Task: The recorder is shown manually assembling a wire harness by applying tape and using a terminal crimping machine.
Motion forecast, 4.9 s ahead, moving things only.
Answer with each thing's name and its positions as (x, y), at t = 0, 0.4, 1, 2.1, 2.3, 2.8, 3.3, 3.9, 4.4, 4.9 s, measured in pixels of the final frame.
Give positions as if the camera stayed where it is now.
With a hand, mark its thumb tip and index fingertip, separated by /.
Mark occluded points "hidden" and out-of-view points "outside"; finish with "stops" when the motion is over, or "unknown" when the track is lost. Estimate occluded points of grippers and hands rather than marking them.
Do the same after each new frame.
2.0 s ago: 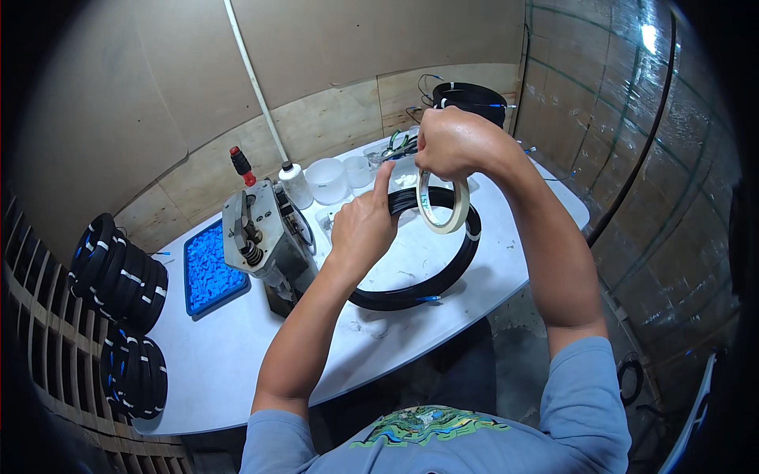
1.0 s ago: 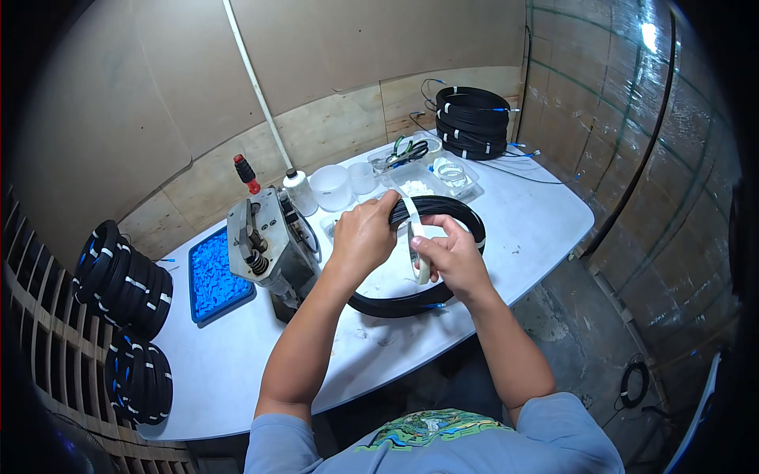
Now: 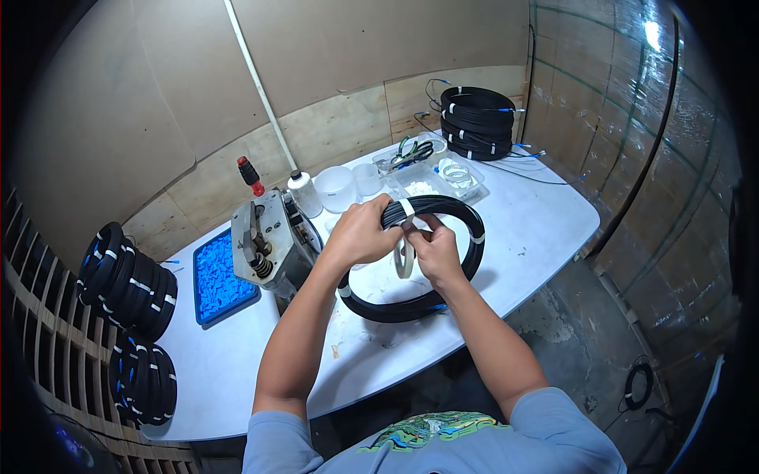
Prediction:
roll of white masking tape: (404, 252) (415, 257) (402, 238) (426, 245) (431, 249) (420, 253) (441, 275) (434, 269) (432, 263) (430, 263)
left hand: (395, 230)/(388, 216) (404, 228)/(384, 226) (400, 234)/(391, 227) (394, 232)/(398, 205) (397, 232)/(400, 205) (405, 234)/(407, 207) (398, 235)/(403, 208) (400, 234)/(405, 212) (408, 236)/(404, 208) (427, 246)/(404, 207)
right hand: (403, 225)/(403, 222) (413, 248)/(421, 245) (396, 207)/(385, 210) (445, 315)/(457, 294) (429, 281)/(442, 254) (433, 236)/(434, 235) (425, 234)/(417, 238) (421, 229)/(418, 243) (422, 252)/(424, 248) (429, 265)/(462, 202)

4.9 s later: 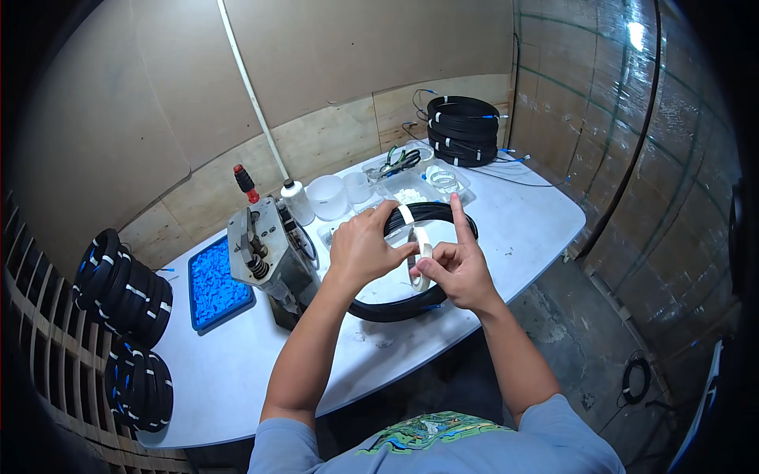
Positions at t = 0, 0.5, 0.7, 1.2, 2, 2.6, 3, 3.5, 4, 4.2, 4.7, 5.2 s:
black cable coil: (408, 262) (404, 262) (404, 261) (404, 263) (408, 263) (410, 264) (411, 263) (415, 259) (420, 261) (418, 260) (416, 245) (399, 233)
roll of white masking tape: (421, 258) (439, 245) (473, 213) (487, 254) (488, 262) stops
left hand: (417, 246)/(395, 210) (413, 230)/(387, 214) (405, 226)/(385, 212) (390, 232)/(371, 225) (396, 234)/(376, 231) (398, 238)/(386, 232) (398, 243)/(391, 222) (376, 241)/(361, 237) (385, 239)/(371, 234) (384, 239)/(370, 234) (367, 247)/(356, 248) (342, 219)/(337, 221)
right hand: (420, 262)/(449, 203) (454, 243)/(444, 224) (482, 225)/(483, 204) (475, 253)/(476, 245) (422, 243)/(427, 223) (419, 242)/(420, 224) (417, 241)/(417, 223) (415, 236)/(408, 212) (420, 239)/(418, 218) (418, 235)/(417, 215) (427, 212)/(427, 201) (441, 205)/(447, 201)

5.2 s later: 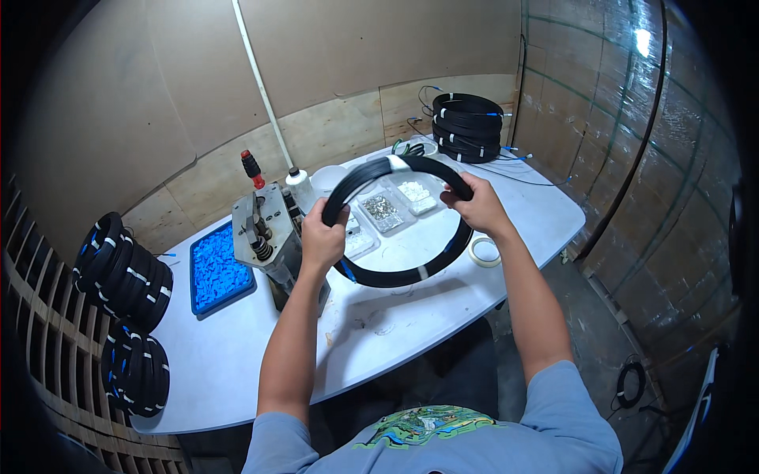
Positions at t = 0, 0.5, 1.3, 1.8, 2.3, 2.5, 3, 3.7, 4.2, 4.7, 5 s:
black cable coil: (398, 222) (396, 233) (400, 237) (405, 239) (409, 236) (400, 236) (406, 232) (399, 233) (405, 237) (415, 240) (413, 239)
roll of white masking tape: (485, 251) (485, 251) (485, 251) (485, 251) (485, 251) (485, 251) (485, 251) (481, 250) (450, 156) (426, 154) (423, 170)
left hand: (343, 206)/(338, 208) (371, 204)/(362, 193) (371, 226)/(370, 205) (382, 214)/(373, 207) (390, 209)/(378, 206) (389, 207)/(382, 201) (394, 207)/(386, 198) (387, 202)/(378, 198) (405, 190)/(390, 164) (420, 196)/(403, 173) (407, 189)/(393, 182)
right hand: (440, 196)/(446, 192) (433, 199)/(434, 193) (431, 202)/(412, 177) (441, 205)/(427, 184) (434, 202)/(422, 188) (429, 204)/(423, 189) (435, 198)/(422, 182) (486, 264)/(483, 255) (457, 185)/(456, 174) (429, 180)/(429, 167) (423, 185)/(422, 178)

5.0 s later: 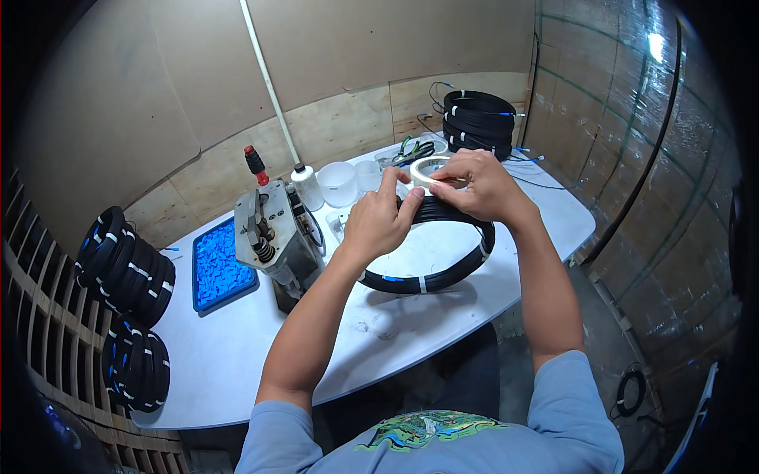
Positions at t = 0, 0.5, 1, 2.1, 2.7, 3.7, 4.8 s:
roll of white masking tape: (438, 173) (431, 174) (459, 190) (443, 226) (425, 244) (413, 236) (419, 244)
left hand: (419, 190)/(405, 182) (403, 189)/(396, 186) (404, 216)/(396, 197) (410, 212)/(415, 191) (410, 218)/(396, 202) (416, 216)/(397, 208) (411, 217)/(397, 211)
right hand: (437, 187)/(436, 179) (447, 182)/(441, 172) (452, 148)/(450, 153) (441, 188)/(448, 193) (415, 240)/(430, 226) (411, 231)/(424, 216) (446, 171)/(431, 188)

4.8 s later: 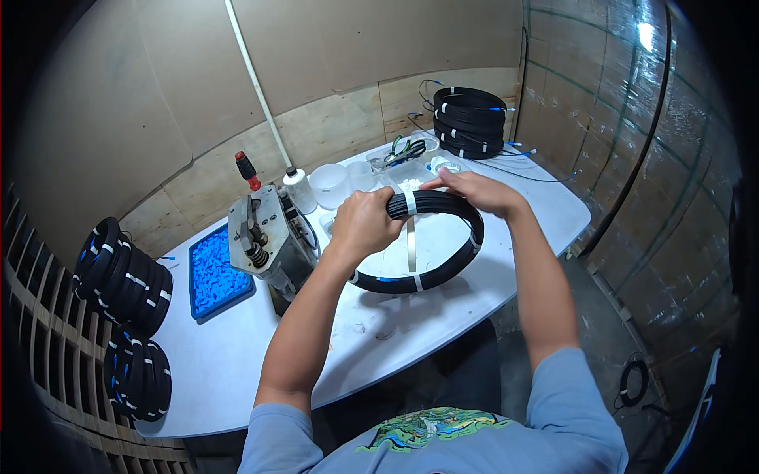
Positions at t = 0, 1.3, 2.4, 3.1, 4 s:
roll of white masking tape: (412, 244) (411, 152) (411, 241) (432, 259) (425, 244)
left hand: (403, 217)/(388, 211) (402, 216)/(392, 207) (401, 214)/(402, 190) (406, 209)/(403, 193) (405, 208)/(398, 190)
right hand: (435, 170)/(422, 187) (407, 167)/(401, 161) (417, 217)/(418, 212) (423, 221)/(414, 227) (417, 235)/(421, 231)

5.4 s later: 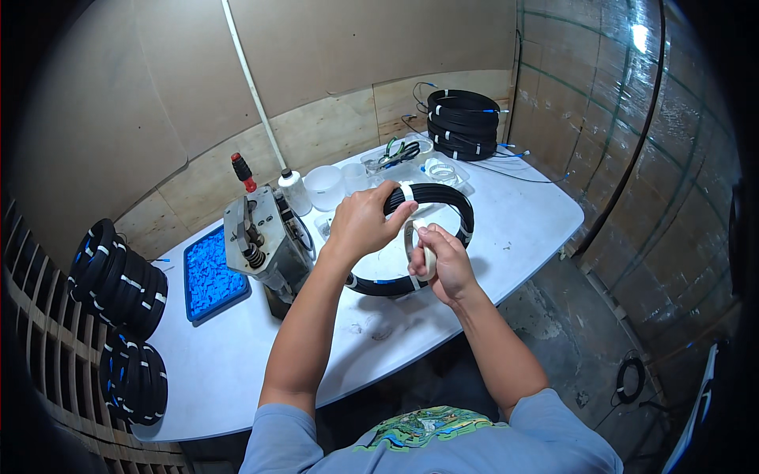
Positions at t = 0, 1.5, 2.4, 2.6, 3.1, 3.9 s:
black cable coil: (407, 239) (403, 237) (411, 227) (405, 199) (398, 219) (400, 195)
roll of white masking tape: (421, 249) (502, 249) stops
left hand: (415, 206)/(397, 193) (384, 213)/(376, 200) (381, 215)/(359, 188) (355, 222)/(348, 221) (345, 219)/(343, 224) (339, 211)/(338, 216)
right hand: (423, 227)/(423, 242) (428, 211)/(419, 192) (454, 200)/(452, 192) (459, 202)/(461, 200) (447, 206)/(455, 192) (460, 191)/(462, 206)

